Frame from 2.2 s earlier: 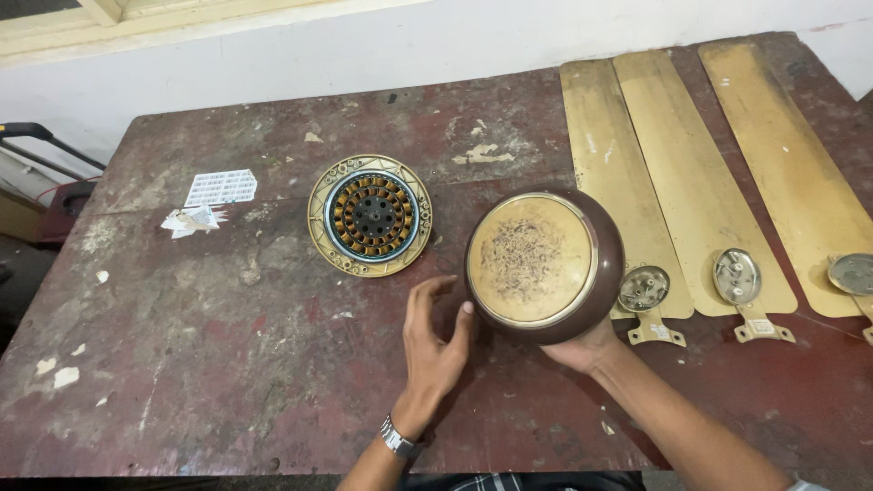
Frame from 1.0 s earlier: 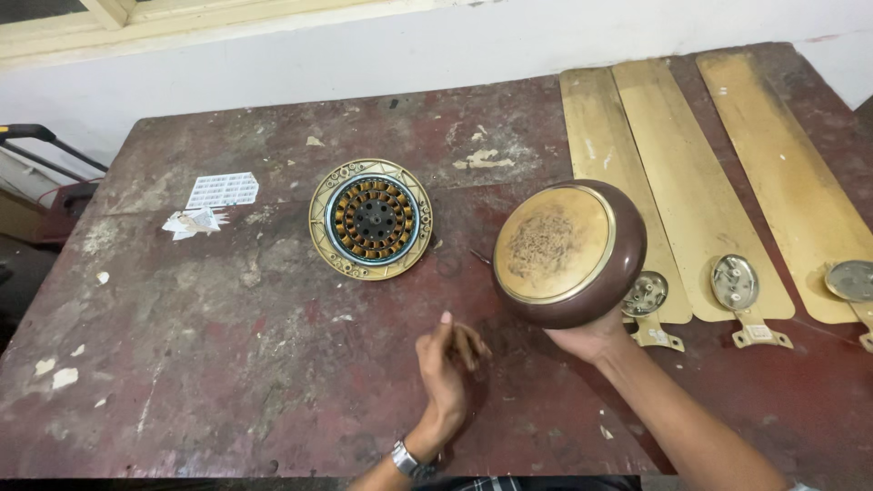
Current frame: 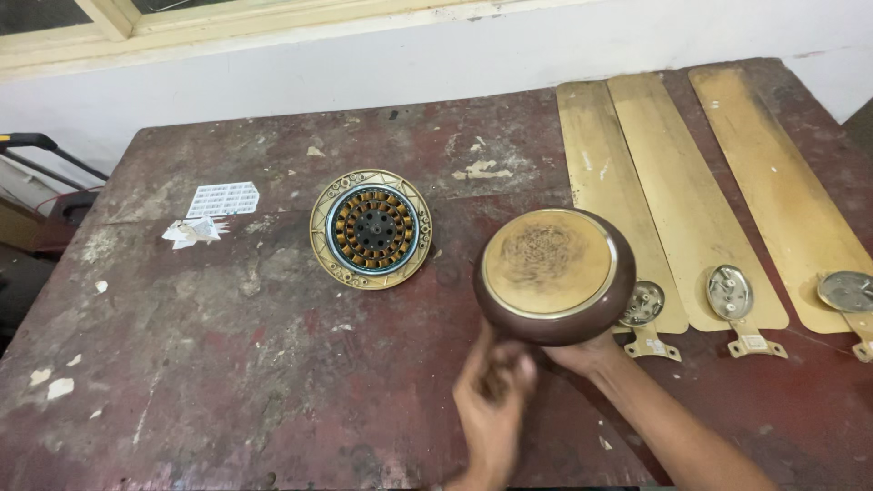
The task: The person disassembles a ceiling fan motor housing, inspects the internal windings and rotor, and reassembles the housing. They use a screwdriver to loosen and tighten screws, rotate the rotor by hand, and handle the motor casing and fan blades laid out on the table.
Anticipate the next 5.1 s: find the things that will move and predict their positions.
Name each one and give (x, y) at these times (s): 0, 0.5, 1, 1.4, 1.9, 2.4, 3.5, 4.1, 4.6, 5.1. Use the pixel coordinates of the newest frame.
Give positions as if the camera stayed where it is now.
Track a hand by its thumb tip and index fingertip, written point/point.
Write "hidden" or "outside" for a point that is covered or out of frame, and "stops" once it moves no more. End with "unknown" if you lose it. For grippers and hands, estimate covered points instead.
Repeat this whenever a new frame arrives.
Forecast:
left hand: (529, 350)/(507, 325) (434, 280)/(458, 290) (453, 278)/(473, 299) (449, 277)/(471, 296) (448, 280)/(474, 294) (451, 279)/(474, 291) (470, 281)/(470, 259) (616, 470)/(642, 458) (473, 285)/(485, 275) (478, 285)/(489, 278)

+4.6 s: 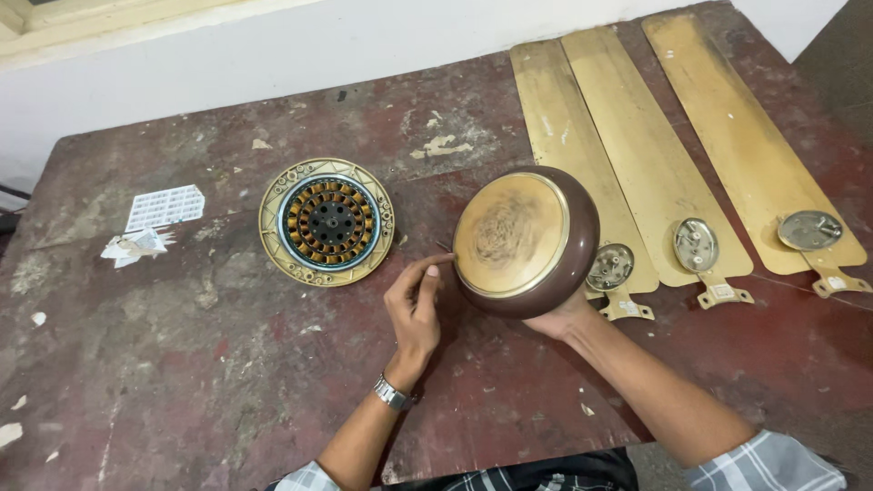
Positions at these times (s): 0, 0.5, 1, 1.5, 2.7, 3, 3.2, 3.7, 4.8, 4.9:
maroon and gold fan motor housing: (525, 241) (523, 241) (523, 241) hidden (528, 241) (508, 252) (502, 261) stops
left hand: (434, 266)/(447, 254) (440, 266)/(452, 257) (447, 273)/(456, 267) (447, 273)/(458, 270) (452, 281)/(458, 266) (483, 313)/(493, 284) (470, 295)/(469, 254) (475, 308)/(477, 272) (475, 299)/(473, 265) (471, 292)/(468, 259)

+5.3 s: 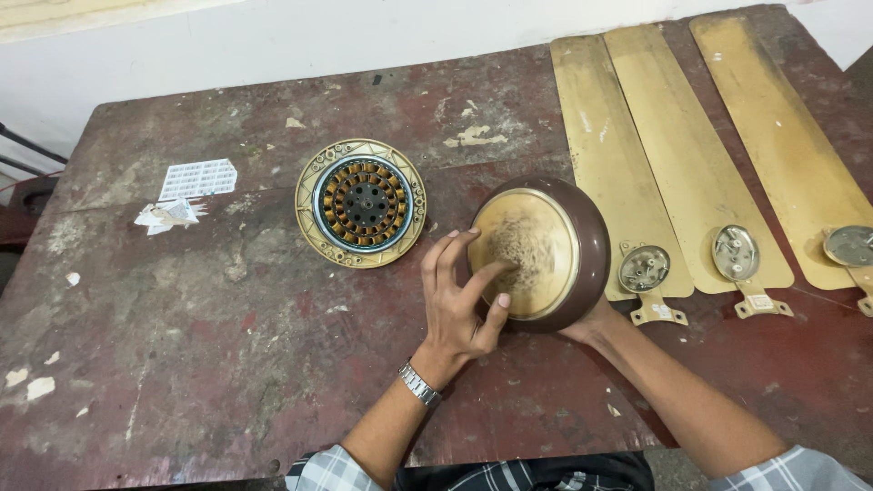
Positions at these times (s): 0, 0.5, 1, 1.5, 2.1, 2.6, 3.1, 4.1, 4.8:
left hand: (509, 292)/(506, 263) (508, 292)/(504, 262) (506, 292)/(502, 264) (506, 289)/(498, 259) (505, 279)/(493, 260) (514, 294)/(517, 249) (496, 278)/(488, 239) (481, 269)/(474, 239) (492, 279)/(477, 246)
right hand: (556, 253)/(520, 253) (556, 254)/(521, 251) (556, 252)/(521, 252) (557, 251)/(525, 250) (564, 254)/(534, 257) (556, 254)/(522, 254) (560, 253)/(524, 254) (572, 247)/(529, 240) (556, 251)/(552, 272)

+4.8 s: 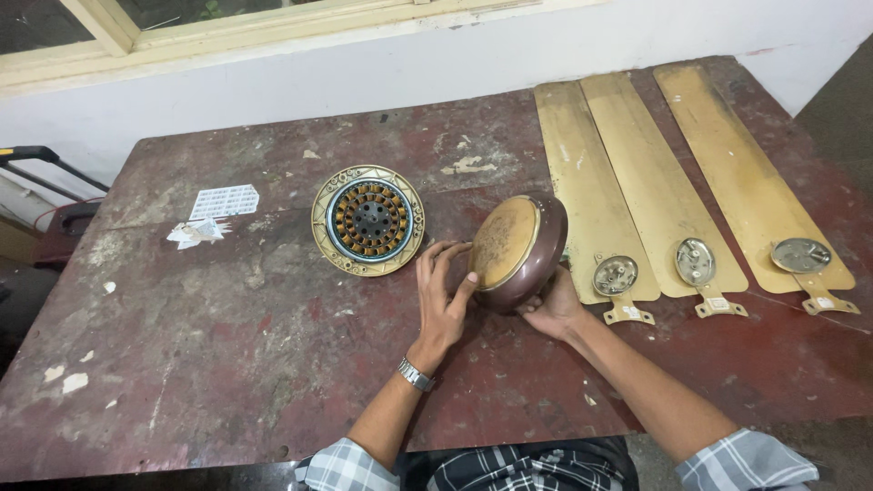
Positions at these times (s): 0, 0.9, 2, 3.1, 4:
left hand: (478, 275)/(466, 249) (477, 288)/(460, 241) (476, 305)/(468, 258) (481, 291)/(461, 287) (479, 294)/(462, 302)
right hand: (537, 258)/(533, 276) (530, 260)/(531, 279) (543, 256)/(545, 278) (537, 254)/(541, 276) (536, 252)/(514, 265)

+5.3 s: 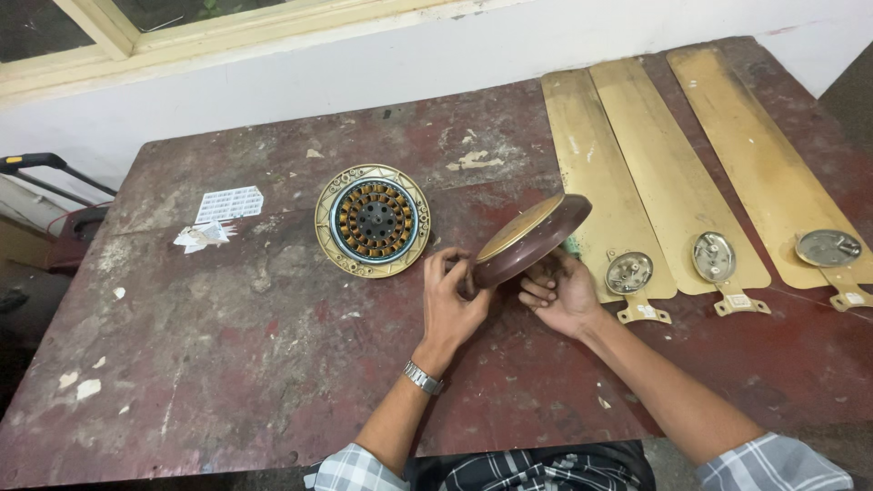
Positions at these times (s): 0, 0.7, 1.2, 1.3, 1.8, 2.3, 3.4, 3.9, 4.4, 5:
maroon and gold fan motor housing: (529, 241) (528, 256) (529, 258) (526, 260) (528, 260) (528, 265) (556, 241) (576, 239) (715, 70) (657, 64)
left hand: (489, 284)/(475, 277) (502, 302)/(477, 292) (482, 310)/(469, 291) (487, 313)/(470, 293) (486, 310)/(469, 295) (501, 293)/(471, 277) (454, 269)/(449, 266) (489, 284)/(484, 275) (501, 290)/(497, 283) (502, 292)/(495, 281)
right hand: (550, 248)/(546, 266) (549, 257)/(550, 275) (549, 258)/(554, 278) (545, 262)/(547, 276) (550, 259)/(552, 278) (556, 249)/(524, 257) (571, 240)/(538, 239) (586, 245)/(553, 248) (645, 115)/(613, 111) (640, 118)/(647, 141)

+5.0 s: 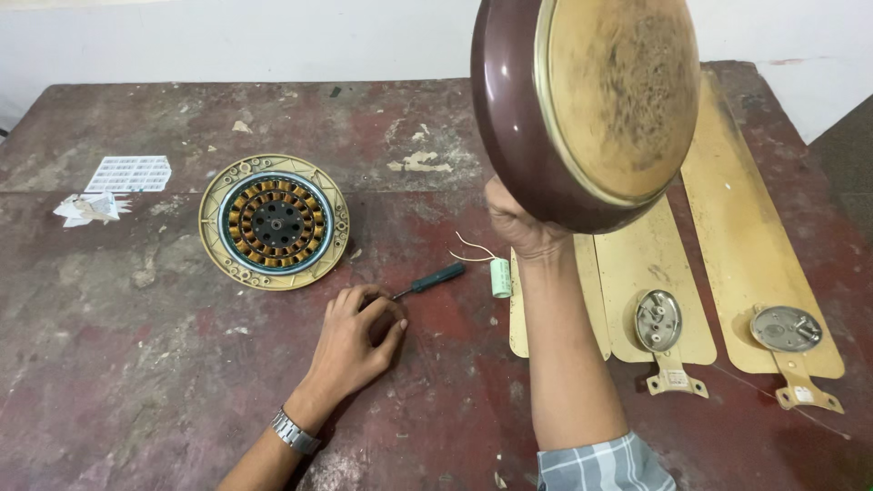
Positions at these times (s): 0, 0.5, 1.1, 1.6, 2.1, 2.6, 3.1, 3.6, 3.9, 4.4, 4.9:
maroon and gold fan motor housing: (587, 95) (611, 89) (605, 99) (578, 97) (485, 186) (432, 191) (584, 89) (576, 89) (577, 100) (574, 85) (623, 130)
left hand: (401, 327)/(396, 313) (400, 325)/(396, 312) (400, 325)/(396, 311) (400, 319)/(395, 286) (409, 269)/(422, 258) (491, 242)/(518, 214) (309, 290)/(320, 267) (396, 334)/(405, 323) stops
right hand: (560, 159)/(569, 185) (619, 160)/(589, 188) (582, 153)/(574, 185) (545, 152)/(549, 186) (471, 183)/(442, 171) (469, 195)/(466, 189) (544, 117)/(538, 174) (514, 151)/(518, 182) (527, 150)/(532, 181) (531, 149)/(538, 173) (568, 145)/(570, 176)

